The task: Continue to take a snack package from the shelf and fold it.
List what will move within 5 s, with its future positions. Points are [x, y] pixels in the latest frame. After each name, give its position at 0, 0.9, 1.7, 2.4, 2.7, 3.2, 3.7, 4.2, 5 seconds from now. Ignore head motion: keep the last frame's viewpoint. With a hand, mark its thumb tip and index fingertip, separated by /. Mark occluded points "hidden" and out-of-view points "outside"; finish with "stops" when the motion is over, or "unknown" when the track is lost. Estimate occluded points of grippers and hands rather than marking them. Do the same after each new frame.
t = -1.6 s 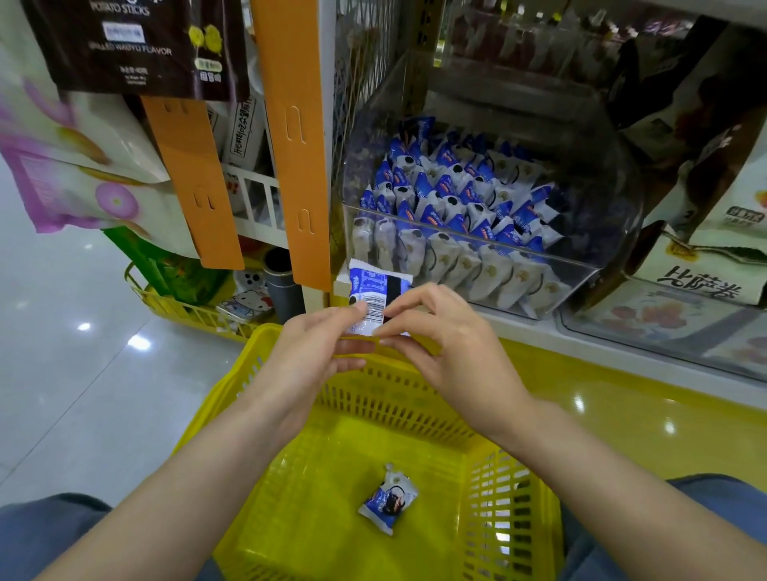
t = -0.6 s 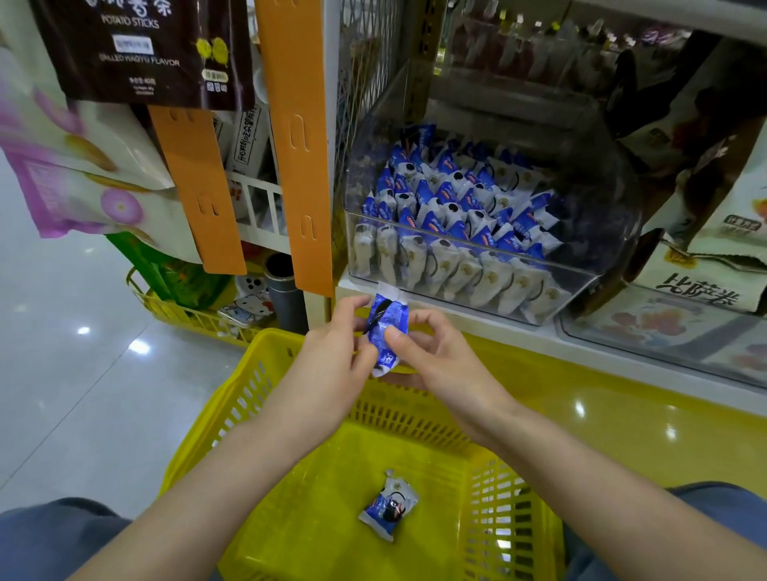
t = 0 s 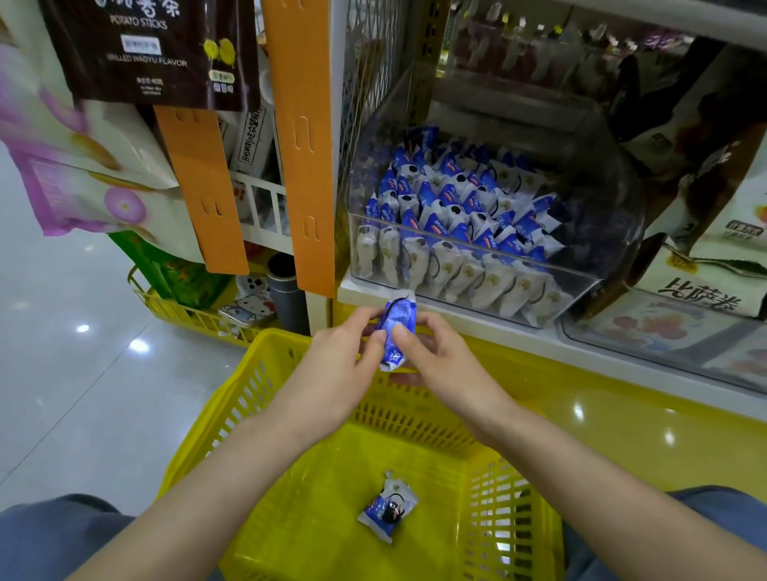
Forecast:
blue and white cookie packet: [397, 331] [406, 254] [407, 221] [386, 249] [384, 238] [444, 216] [525, 140] hidden hidden
blue and white cookie packet: hidden hidden hidden [477, 134] [423, 251] [400, 235] [380, 227] [373, 220] [411, 294]
left hand: [383, 323]/[393, 300] [409, 252]/[417, 238] [412, 216]/[410, 202] [381, 228]/[386, 239] [406, 222]/[425, 240] [406, 234]/[424, 215] [383, 221]/[382, 212] [376, 214]/[373, 202] [409, 278]/[418, 269]
right hand: [387, 326]/[385, 317] [437, 251]/[431, 221] [526, 202]/[532, 193] [504, 110]/[498, 105] [433, 230]/[424, 226] [433, 220]/[408, 227] [527, 139]/[534, 133] [517, 179]/[516, 188] [435, 250]/[426, 237]

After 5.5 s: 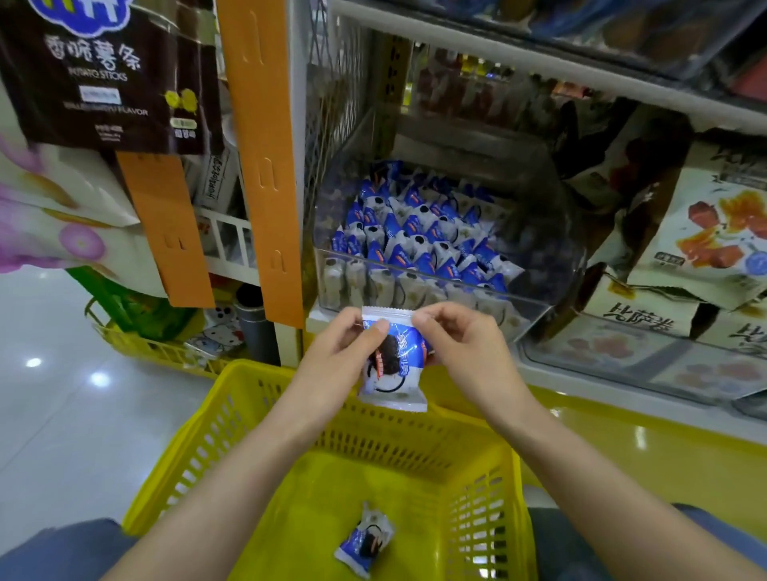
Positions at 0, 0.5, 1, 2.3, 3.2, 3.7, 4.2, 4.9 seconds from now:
blue and white cookie packet: [394, 358] [395, 359] [385, 346] [368, 312] [396, 334] [386, 350] [392, 348] [382, 369]
left hand: [386, 322]/[393, 333] [398, 334]/[400, 332] [365, 312]/[371, 323] [362, 306]/[381, 303] [382, 336]/[391, 312] [379, 335]/[372, 323] [411, 335]/[413, 330] [375, 316]/[391, 333]
right hand: [410, 314]/[404, 324] [411, 317]/[411, 325] [383, 375]/[388, 341] [379, 350]/[379, 337] [390, 339]/[396, 319] [372, 363]/[383, 337] [374, 370]/[395, 326] [393, 330]/[388, 323]

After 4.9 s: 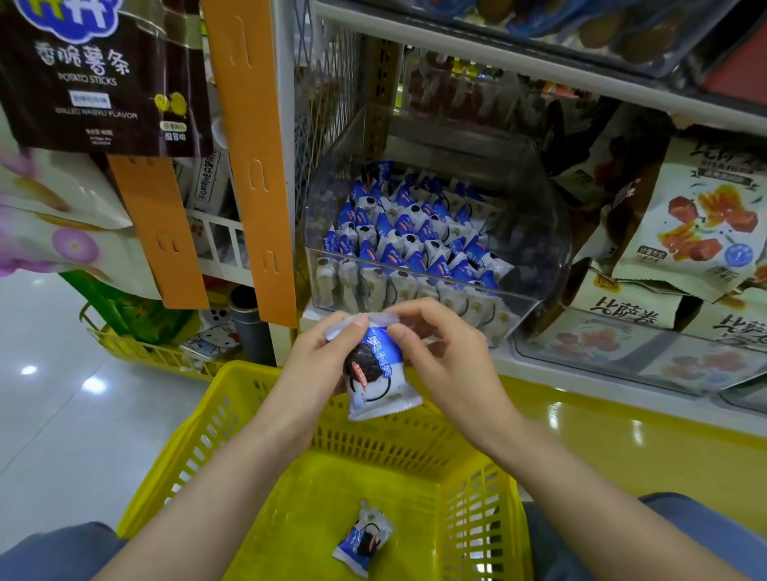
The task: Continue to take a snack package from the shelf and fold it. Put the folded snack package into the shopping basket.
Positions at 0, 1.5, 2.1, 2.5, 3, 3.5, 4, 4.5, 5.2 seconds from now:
blue and white cookie packet: hidden hidden hidden hidden [399, 173] [362, 366] [365, 397] [362, 417] [372, 476]
left hand: [366, 314]/[383, 330] [379, 253]/[377, 259] [370, 255]/[367, 270] [371, 257]/[367, 271] [349, 249]/[365, 237] [359, 326]/[365, 333] [344, 363]/[337, 348] [346, 392]/[347, 403] [379, 495]/[373, 473]
right hand: [384, 327]/[378, 320] [487, 224]/[491, 225] [386, 158]/[390, 164] [373, 158]/[387, 158] [412, 144]/[410, 146] [374, 334]/[364, 333] [369, 359]/[370, 373] [364, 365]/[361, 386] [393, 441]/[387, 449]

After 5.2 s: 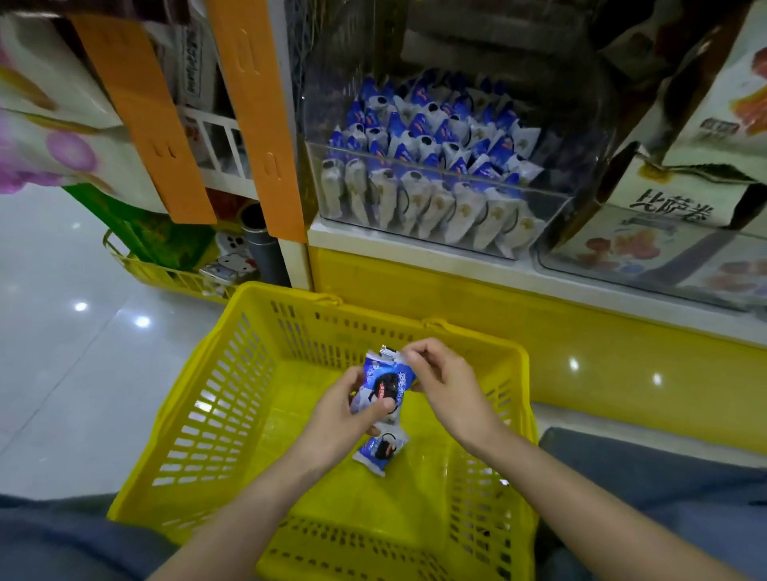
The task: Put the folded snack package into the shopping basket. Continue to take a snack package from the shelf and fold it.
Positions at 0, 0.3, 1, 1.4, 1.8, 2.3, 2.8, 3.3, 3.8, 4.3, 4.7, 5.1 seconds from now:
blue and white cookie packet: [383, 385] [370, 398] [358, 420] stops
blue and white cookie packet: hidden hidden hidden hidden hidden hidden hidden hidden [371, 49] [328, 281] [329, 321] [341, 291]
left hand: [390, 401]/[385, 382] [373, 406]/[358, 393] [351, 421]/[343, 411] [384, 301]/[383, 281] [355, 162]/[353, 142] [352, 143]/[349, 160] [353, 141]/[350, 158] [353, 144]/[352, 160] [336, 137]/[352, 122] [326, 248]/[335, 242] [325, 282]/[326, 304] [346, 315]/[335, 297]
right hand: [404, 352]/[397, 359] [513, 372]/[532, 355] [521, 366]/[516, 359] [495, 342]/[508, 317] [428, 129]/[421, 101] [408, 63]/[420, 68] [394, 86]/[408, 76] [392, 62]/[399, 66] [393, 6]/[393, 6] [333, 248]/[332, 253] [327, 294]/[327, 292] [372, 272]/[370, 276]

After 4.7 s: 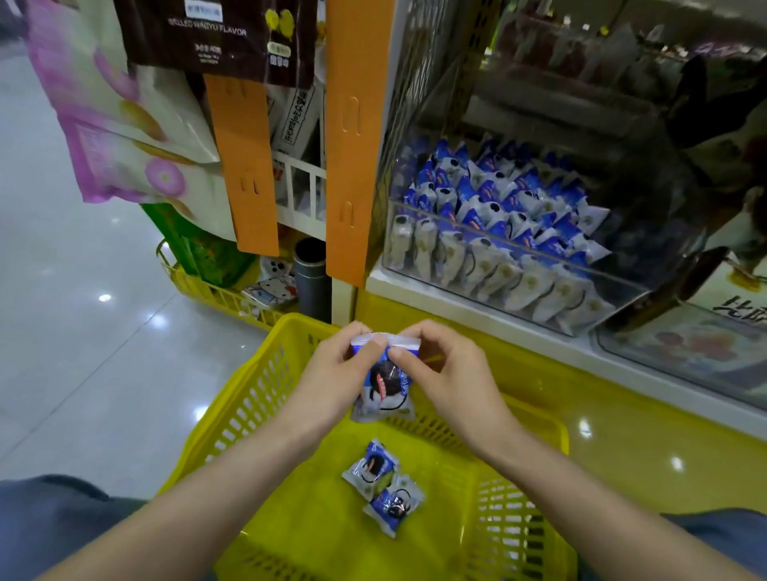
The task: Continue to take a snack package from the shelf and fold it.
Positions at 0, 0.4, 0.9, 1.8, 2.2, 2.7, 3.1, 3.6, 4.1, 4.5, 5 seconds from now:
blue and white cookie packet: [385, 376] [398, 345] [399, 364] [400, 349] [383, 338] [403, 353] [412, 365] [390, 363] [402, 339] [528, 142] [481, 111]
left hand: [385, 335]/[382, 356] [400, 371]/[390, 349] [377, 359]/[373, 368] [364, 341]/[377, 369] [372, 336]/[375, 324] [403, 356]/[395, 323] [395, 359]/[410, 344] [373, 336]/[397, 356] [396, 309]/[414, 305] [453, 201]/[459, 176] [447, 212]/[441, 230]
right hand: [386, 348]/[390, 348] [430, 329]/[429, 334] [390, 383]/[404, 335] [413, 341]/[413, 343] [387, 376]/[387, 369] [409, 344]/[394, 340] [401, 351]/[400, 336] [376, 382]/[392, 324] [395, 340]/[393, 319] [532, 131]/[529, 139] [479, 107]/[489, 102]

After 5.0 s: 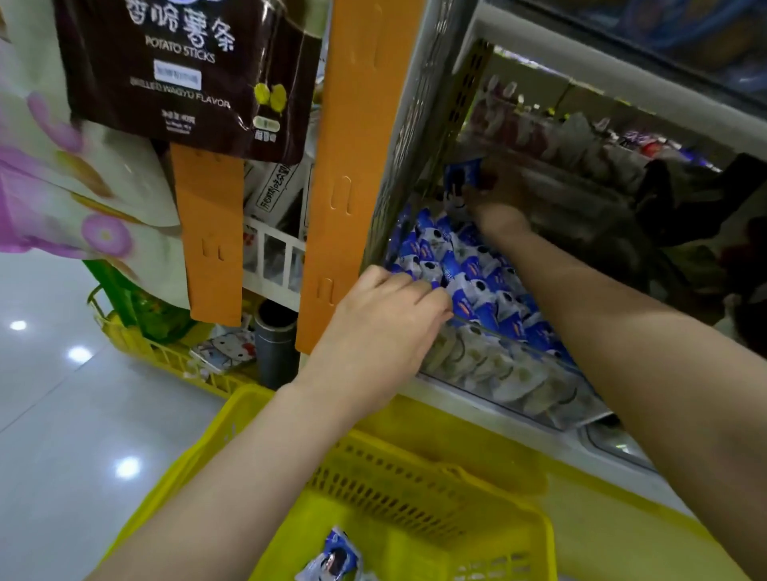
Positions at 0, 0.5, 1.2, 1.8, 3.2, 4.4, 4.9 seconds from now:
blue and white cookie packet: hidden hidden [474, 206] [447, 392] [356, 510] [375, 467] [385, 485]
left hand: [443, 305]/[432, 318] [441, 306]/[433, 314] [441, 307]/[432, 317] [411, 349]/[434, 355] [344, 462]/[355, 473] [361, 458]/[376, 444] [373, 482]/[369, 478]
right hand: [463, 183]/[471, 178] [441, 191]/[442, 198] [483, 189]/[483, 193] [469, 357]/[476, 352] [363, 534]/[377, 450] [388, 464]/[368, 452] [364, 502]/[384, 478]

